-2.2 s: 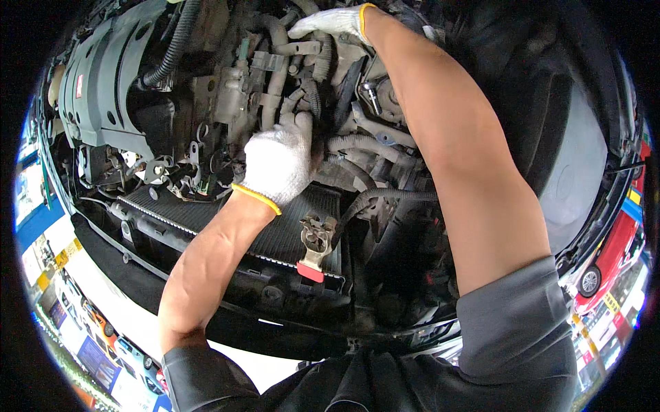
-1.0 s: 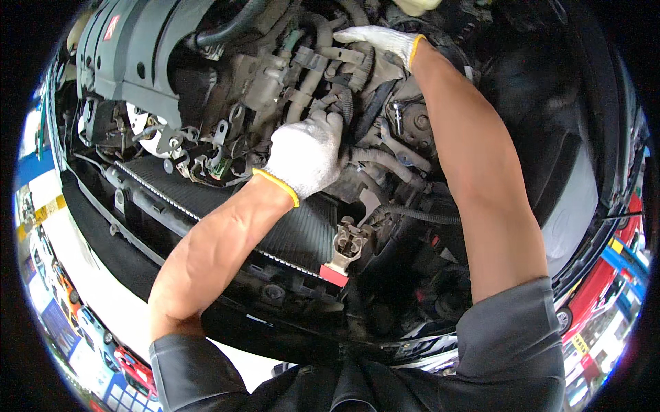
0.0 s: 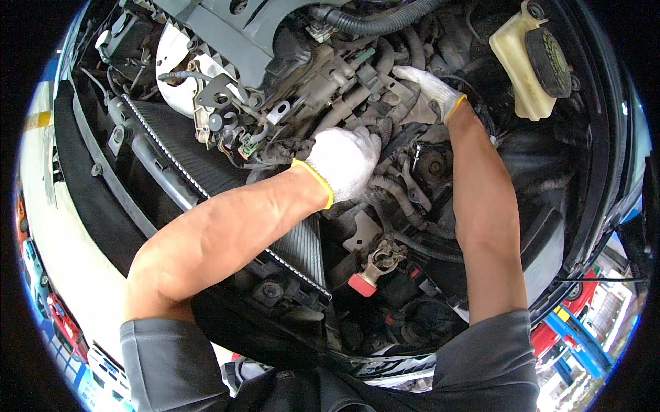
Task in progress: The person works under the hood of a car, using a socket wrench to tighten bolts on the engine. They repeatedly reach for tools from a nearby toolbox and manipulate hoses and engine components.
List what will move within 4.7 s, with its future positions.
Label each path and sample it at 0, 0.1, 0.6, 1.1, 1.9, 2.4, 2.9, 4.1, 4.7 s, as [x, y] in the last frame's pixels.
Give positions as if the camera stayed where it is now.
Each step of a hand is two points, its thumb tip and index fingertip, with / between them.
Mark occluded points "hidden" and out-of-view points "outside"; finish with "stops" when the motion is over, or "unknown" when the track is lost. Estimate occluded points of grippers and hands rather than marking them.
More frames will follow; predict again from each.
corrugated wiring harness: [383, 131] [384, 132] [397, 126] [387, 125] [381, 131] stops
left hand: [362, 165]/[361, 148] [362, 166]/[362, 148] [376, 112]/[367, 110] [363, 94]/[354, 94] [377, 87]/[377, 82] [356, 88]/[350, 87] [355, 84]/[351, 81] [358, 87]/[354, 89] [374, 97]/[371, 94]
right hand: [399, 70]/[388, 77] [399, 70]/[389, 77] [390, 72]/[386, 68] [380, 60]/[378, 57] [375, 59]/[372, 51] [382, 66]/[374, 72] [375, 73]/[371, 87] [372, 68]/[360, 73] [401, 54]/[395, 55]

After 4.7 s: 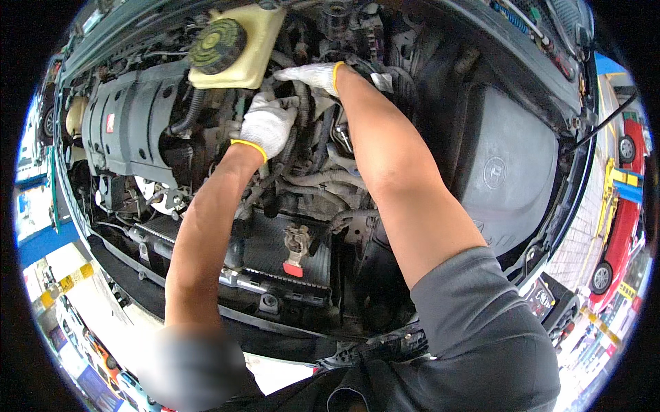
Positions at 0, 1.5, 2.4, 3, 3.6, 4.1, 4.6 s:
corrugated wiring harness: [289, 144] [308, 134] [306, 133] [313, 131] hidden hidden hidden
left hand: [285, 120]/[285, 118] [314, 122]/[304, 126] [319, 121]/[300, 118] [326, 117]/[298, 117] [308, 100]/[289, 105] [300, 97]/[299, 103] [302, 92]/[290, 101]
right hand: [272, 78]/[283, 75] [304, 69]/[306, 73] [316, 80]/[321, 76] [314, 76]/[317, 78] [306, 76]/[311, 77] [303, 72]/[312, 70] [300, 75]/[311, 74]

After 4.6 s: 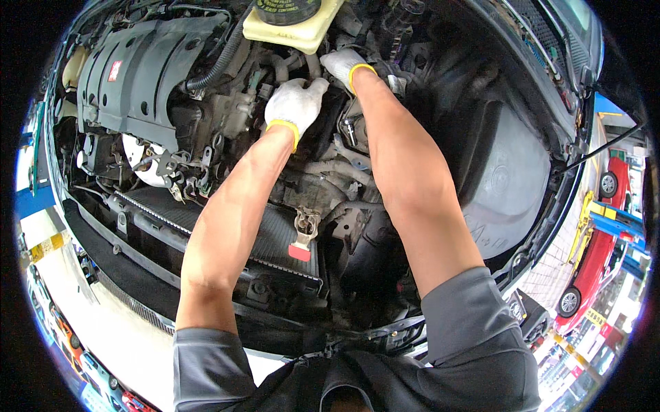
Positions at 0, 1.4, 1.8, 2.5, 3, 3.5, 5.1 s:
left hand: [322, 78]/[304, 86] [312, 58]/[303, 49] [304, 76]/[302, 49] [240, 163]/[236, 137] [194, 313]/[194, 297] [205, 312]/[203, 311] [205, 305]/[200, 298]
right hand: [317, 63]/[325, 65] [349, 52]/[345, 39] [419, 71]/[409, 64] [419, 66]/[409, 58] [420, 57]/[413, 50] [296, 73]/[292, 42] [356, 114]/[356, 107]

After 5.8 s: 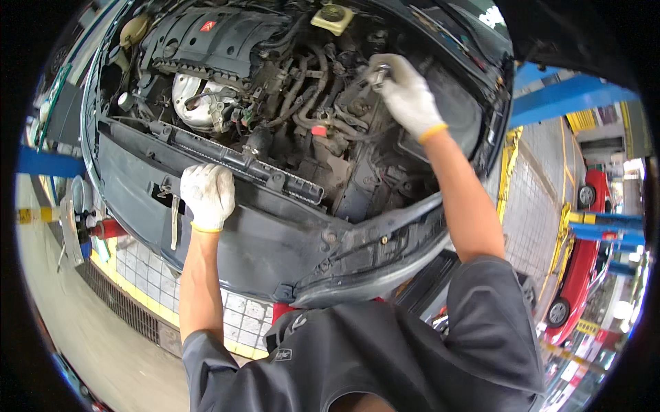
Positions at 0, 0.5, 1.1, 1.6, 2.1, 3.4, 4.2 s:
black cordless impact wrench: hidden [469, 307] [469, 307] [470, 297] [445, 396] [446, 398] [412, 397]
chrome socket wrench: [381, 75] [515, 327] [425, 323] [426, 324] [426, 324] [426, 324] hidden
chrome socket with adapter: hidden hidden hidden hidden hidden [452, 317] [409, 388]
left hand: [227, 174]/[225, 177] [214, 150]/[211, 152] [216, 135]/[205, 130] [215, 134]/[205, 122] [430, 375]/[467, 371] [449, 322]/[454, 310] [406, 386]/[415, 371]
right hand: [383, 78]/[375, 66] [507, 320]/[506, 313] [433, 322]/[434, 321] [460, 306]/[470, 310] [428, 395]/[446, 384] [432, 397]/[444, 390] [400, 386]/[407, 371]

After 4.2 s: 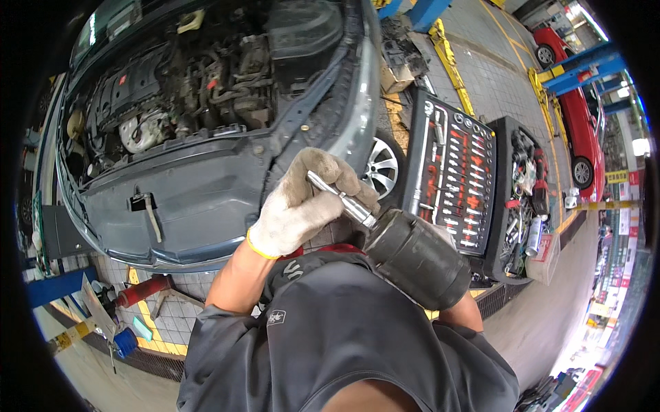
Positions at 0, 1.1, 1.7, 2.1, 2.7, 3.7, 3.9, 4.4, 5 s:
black cordless impact wrench: [417, 260] [266, 187] [319, 143] [295, 136] [241, 49] [241, 44] [242, 39] [242, 34] [235, 60]
chrome socket with adapter: [345, 201] [193, 165] [215, 160] [196, 159] [178, 61] [206, 58] [208, 53] hidden hidden
left hand: [324, 188]/[335, 173] [142, 145]/[178, 131] [158, 162]/[187, 136] [149, 169]/[172, 138] [171, 117]/[162, 109] [176, 142]/[170, 134] [177, 144]/[171, 135] [178, 147]/[172, 137] [175, 151]/[173, 139]
right hand: [391, 251]/[383, 223] [269, 179]/[232, 144] [292, 140]/[269, 127] [269, 134]/[247, 123] [235, 71]/[219, 58] [212, 37]/[217, 41] [212, 33]/[218, 38] [202, 35]/[208, 17] [205, 60]/[214, 64]

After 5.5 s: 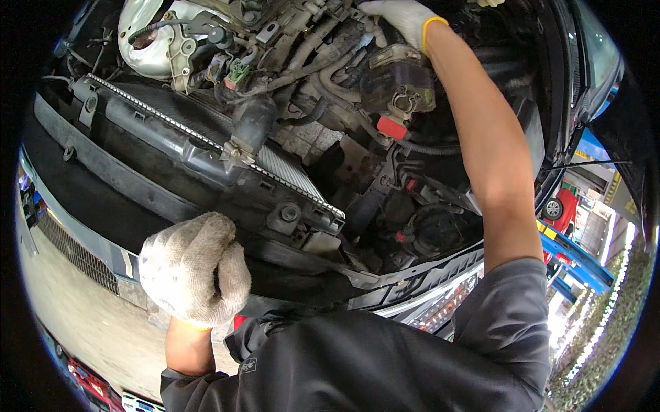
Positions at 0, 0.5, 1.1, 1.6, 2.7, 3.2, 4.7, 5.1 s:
black cordless impact wrench: [397, 57] [394, 57] [398, 57] [384, 54] [425, 61] [469, 106] [434, 297] [457, 342]
left hand: [228, 244]/[225, 221] [230, 242]/[226, 221] [227, 238]/[225, 220] [231, 241]/[228, 224] [231, 225]/[229, 214] [227, 217]/[225, 216] [365, 106]/[323, 72] [403, 136]/[392, 99]
right hand: outside/[366, 18] [365, 3]/[364, 21] [363, 4]/[363, 18] [357, 3]/[360, 15] outside/[397, 8] [448, 28]/[439, 36] [422, 303]/[441, 302] [511, 271]/[509, 257]

